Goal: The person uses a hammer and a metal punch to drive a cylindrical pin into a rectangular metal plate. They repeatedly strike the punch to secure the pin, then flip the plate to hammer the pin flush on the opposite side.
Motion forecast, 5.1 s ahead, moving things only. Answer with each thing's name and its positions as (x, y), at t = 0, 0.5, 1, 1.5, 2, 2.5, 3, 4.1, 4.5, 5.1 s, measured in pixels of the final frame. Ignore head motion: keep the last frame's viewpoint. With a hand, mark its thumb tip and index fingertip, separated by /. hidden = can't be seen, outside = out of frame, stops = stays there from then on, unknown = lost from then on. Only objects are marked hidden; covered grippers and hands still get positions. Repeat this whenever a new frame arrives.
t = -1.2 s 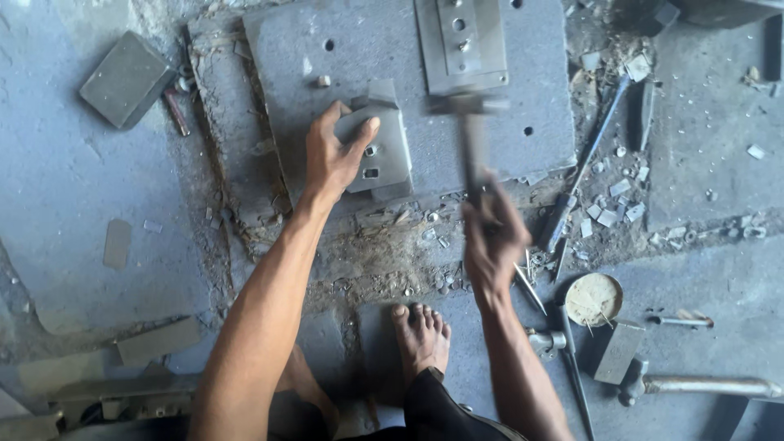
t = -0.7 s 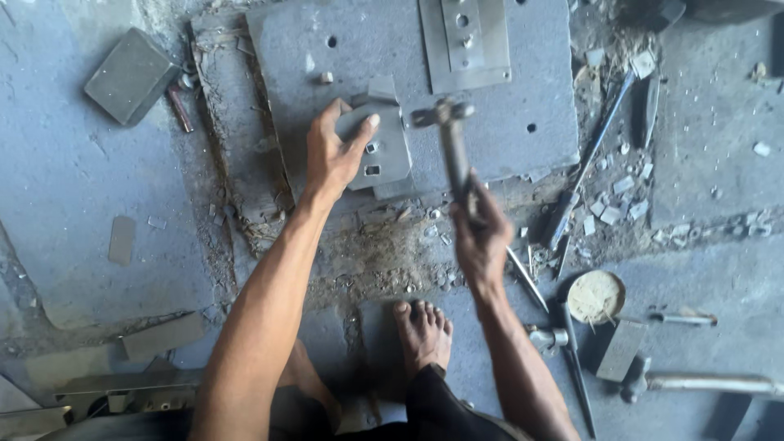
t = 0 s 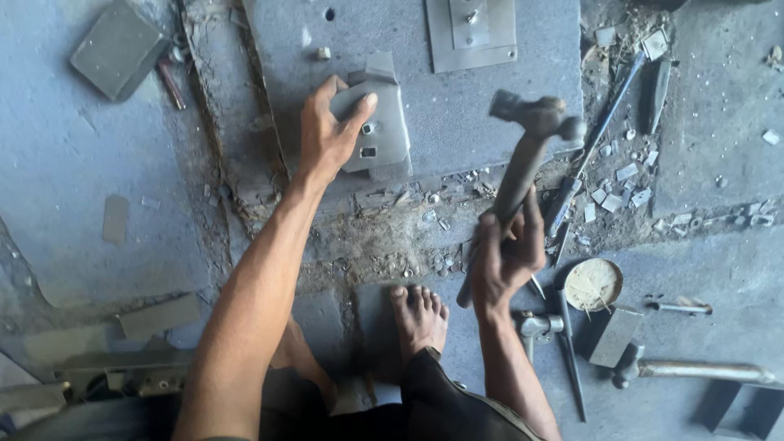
ball-peen hammer: (517, 178) (492, 182) (465, 199) (457, 197) (445, 202) (471, 190) (483, 171) (465, 169) (443, 206) (467, 209)
left hand: (372, 103)/(354, 110) (368, 103)/(352, 106) (369, 100)/(353, 106) (378, 100)/(355, 108) (375, 109)/(358, 112) (376, 108)/(358, 106) (372, 109)/(355, 112) (359, 88)/(347, 87) (369, 100)/(347, 93) (375, 113)/(362, 106)
right hand: (491, 218)/(524, 189) (473, 231)/(499, 201) (460, 240)/(482, 208) (453, 235)/(474, 203) (441, 237)/(462, 205) (458, 219)/(473, 195) (461, 205)/(471, 186) (456, 210)/(468, 178) (432, 239)/(456, 199) (448, 249)/(479, 218)

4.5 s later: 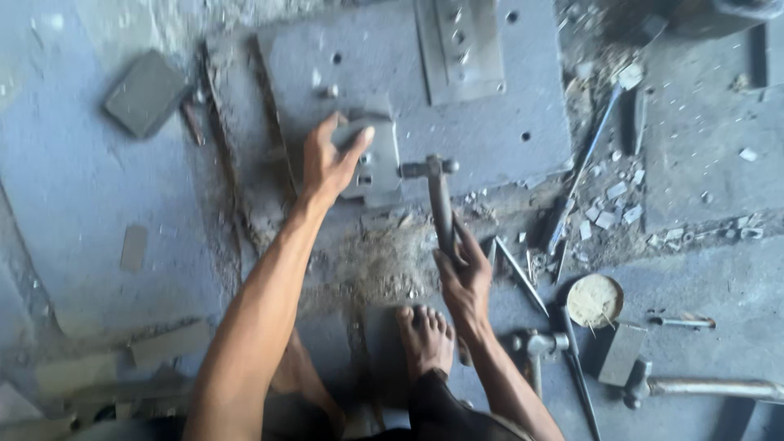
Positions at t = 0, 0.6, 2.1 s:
ball-peen hammer: (443, 220) (467, 224) (453, 136)
metal plate with square holes: (372, 158) (380, 154) (393, 178)
left hand: (375, 124)/(356, 118) (381, 135)/(369, 130) (390, 153)/(378, 136)
right hand: (434, 251)/(456, 213) (449, 261)/(478, 232) (405, 174)/(409, 139)

